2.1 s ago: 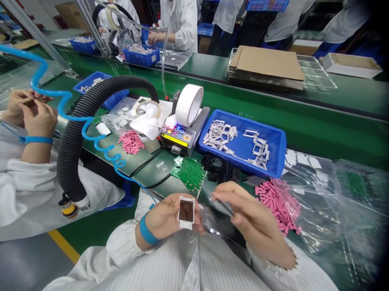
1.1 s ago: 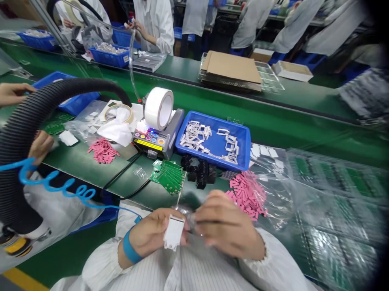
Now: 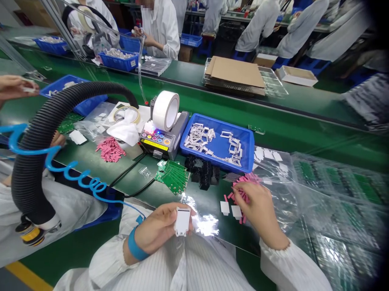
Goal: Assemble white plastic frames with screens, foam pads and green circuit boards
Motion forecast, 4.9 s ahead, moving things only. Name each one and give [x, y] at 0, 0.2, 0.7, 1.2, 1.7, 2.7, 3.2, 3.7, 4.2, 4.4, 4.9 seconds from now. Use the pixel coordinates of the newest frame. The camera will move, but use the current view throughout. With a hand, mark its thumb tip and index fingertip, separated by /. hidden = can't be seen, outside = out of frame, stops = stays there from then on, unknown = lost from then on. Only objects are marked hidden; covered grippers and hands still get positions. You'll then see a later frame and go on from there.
white plastic frame with fitted screen: [182, 221] [183, 220] [169, 218] [163, 223] [135, 199] [90, 214] [150, 191] [154, 190] [133, 191] [128, 192] [137, 189]
white backing panel: [182, 221] [183, 220] [170, 219] [163, 223] [135, 199] hidden hidden hidden hidden hidden [136, 188]
pink foam strip: hidden hidden hidden [173, 215] hidden hidden hidden hidden hidden hidden [143, 189]
left hand: [177, 210]/[193, 213] [179, 211]/[192, 210] [168, 207]/[181, 209] [159, 207]/[178, 204] [133, 207]/[137, 196] [89, 217]/[90, 206] [145, 189]/[154, 181] [149, 191]/[156, 182] [130, 188]/[134, 183] [125, 189]/[130, 184] [138, 192]/[141, 179]
right hand: [234, 190]/[233, 192] [215, 201]/[212, 205] [171, 204]/[171, 209] [171, 235]/[159, 209] [137, 197]/[140, 189] [146, 163]/[152, 170] [151, 205]/[152, 213] [161, 183]/[163, 191] [158, 208]/[156, 190] [172, 188]/[178, 186] [174, 182]/[177, 187]

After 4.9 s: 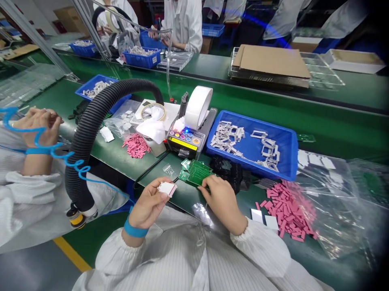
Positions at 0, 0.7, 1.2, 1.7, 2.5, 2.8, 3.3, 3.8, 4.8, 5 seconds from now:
white plastic frame with fitted screen: [167, 189] [181, 199] [196, 210] hidden hidden hidden hidden hidden hidden hidden
green circuit board: hidden [203, 221] [206, 221] [201, 218] outside [332, 120] [376, 126] outside stops
bunch of white plastic frames: hidden hidden hidden hidden hidden hidden hidden hidden [273, 184] [256, 201]
left hand: [169, 192]/[170, 178] [198, 209]/[207, 207] [192, 209]/[210, 204] [188, 211]/[205, 208] [231, 188]/[233, 178] [196, 194]/[197, 190] [206, 193]/[207, 191] [198, 198]/[197, 196] [203, 201]/[204, 201] [217, 207]/[219, 208]
right hand: [201, 184]/[203, 189] [215, 206]/[210, 208] [217, 202]/[212, 209] [211, 200]/[208, 208] [306, 148]/[310, 143] [301, 123]/[301, 120] [286, 135]/[280, 134] [230, 150]/[228, 144] [271, 188]/[265, 179] [261, 206]/[255, 196]

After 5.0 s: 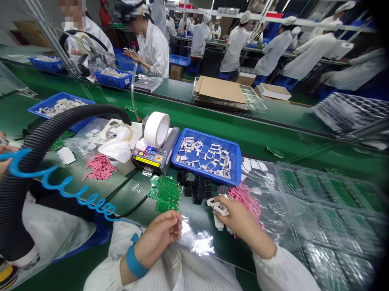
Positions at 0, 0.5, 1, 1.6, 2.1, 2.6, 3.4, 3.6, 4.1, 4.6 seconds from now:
white plastic frame: hidden hidden [180, 224] hidden hidden [90, 246] [161, 268] [163, 274] [161, 272] [160, 248]
dark glass screen: hidden hidden hidden hidden [40, 273] outside [176, 236] [177, 239] [174, 237] [172, 225]
left hand: [178, 219]/[180, 220] [178, 219]/[181, 221] [178, 211]/[184, 203] [115, 225]/[119, 222] [34, 270]/[38, 252] [80, 240]/[105, 233] [150, 279]/[174, 255] outside/[178, 261] [151, 290]/[175, 259] [152, 249]/[172, 238]
right hand: [218, 211]/[214, 202] [225, 205]/[224, 204] [191, 222]/[192, 208] [169, 216]/[168, 217] [17, 286]/[26, 278] [74, 282]/outside [185, 225]/[183, 232] [188, 226]/[185, 234] [183, 224]/[181, 234] [181, 221]/[180, 231]

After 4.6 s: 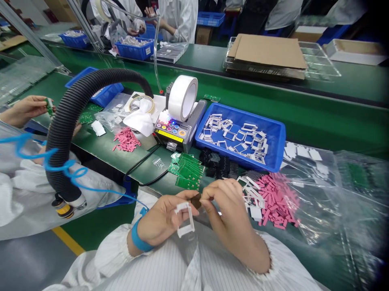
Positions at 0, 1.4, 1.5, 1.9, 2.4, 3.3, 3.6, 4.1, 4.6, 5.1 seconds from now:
white plastic frame: [184, 219] [168, 218] [166, 223] [182, 245] [184, 242] [171, 201] [172, 202] [184, 208] [188, 202] [191, 215]
dark glass screen: [196, 200] [194, 208] [193, 211] [198, 215] [197, 212] [187, 192] [187, 191] [188, 196] [190, 202] [191, 216]
left hand: [177, 219]/[196, 212] [152, 203]/[182, 214] [152, 209]/[183, 221] [168, 270]/[199, 240] [174, 265]/[201, 235] [163, 191]/[185, 199] [163, 191]/[185, 196] [180, 202]/[195, 206] [177, 196]/[206, 198] [175, 216]/[200, 219]
right hand: [206, 199]/[205, 208] [200, 227]/[199, 198] [203, 232]/[199, 201] [210, 202]/[208, 208] [207, 199]/[204, 206] [208, 216]/[209, 227] [201, 206]/[200, 210] [189, 202]/[188, 192] [198, 216]/[199, 194] [200, 240]/[193, 206]

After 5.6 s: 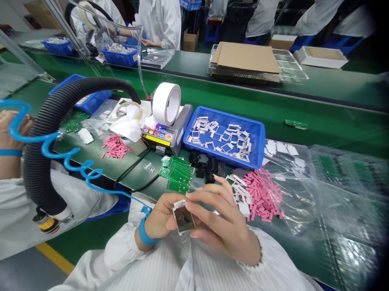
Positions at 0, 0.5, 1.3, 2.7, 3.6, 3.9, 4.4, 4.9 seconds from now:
white plastic frame: [183, 217] [183, 201] [184, 205] [165, 204] [177, 193] [171, 190] [172, 191] [172, 202]
dark glass screen: [184, 218] [183, 202] [184, 205] [165, 205] [177, 193] [173, 190] [172, 191] [174, 202]
white backing panel: [244, 209] [245, 208] [245, 207] [178, 191] [208, 196] [184, 200] [179, 204] [194, 205]
left hand: [171, 221]/[193, 218] [173, 197]/[190, 192] [172, 203]/[192, 195] [157, 200]/[178, 202] [168, 195]/[180, 181] [169, 194]/[175, 179] [170, 194]/[177, 183] [172, 219]/[174, 191]
right hand: [195, 233]/[185, 205] [242, 212]/[236, 208] [244, 204]/[243, 198] [201, 203]/[201, 210] [210, 202]/[198, 179] [182, 206]/[175, 188] [179, 208]/[173, 195] [195, 216]/[183, 189]

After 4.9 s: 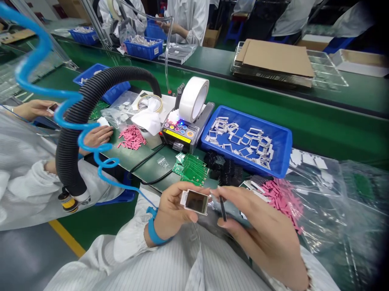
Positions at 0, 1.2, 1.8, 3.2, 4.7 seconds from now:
white plastic frame: [195, 201] [195, 205] [187, 199] [193, 199] [195, 200]
white backing panel: [222, 208] [209, 209] [189, 199] [194, 199] [195, 201]
left hand: [196, 218]/[196, 190] [204, 235]/[195, 195] [202, 220]/[192, 190] [188, 197]/[200, 193] [189, 197]/[206, 194]
right hand: [224, 219]/[215, 191] [213, 218]/[203, 204] [208, 215]/[192, 198] [190, 245]/[188, 196] [210, 201]/[207, 210]

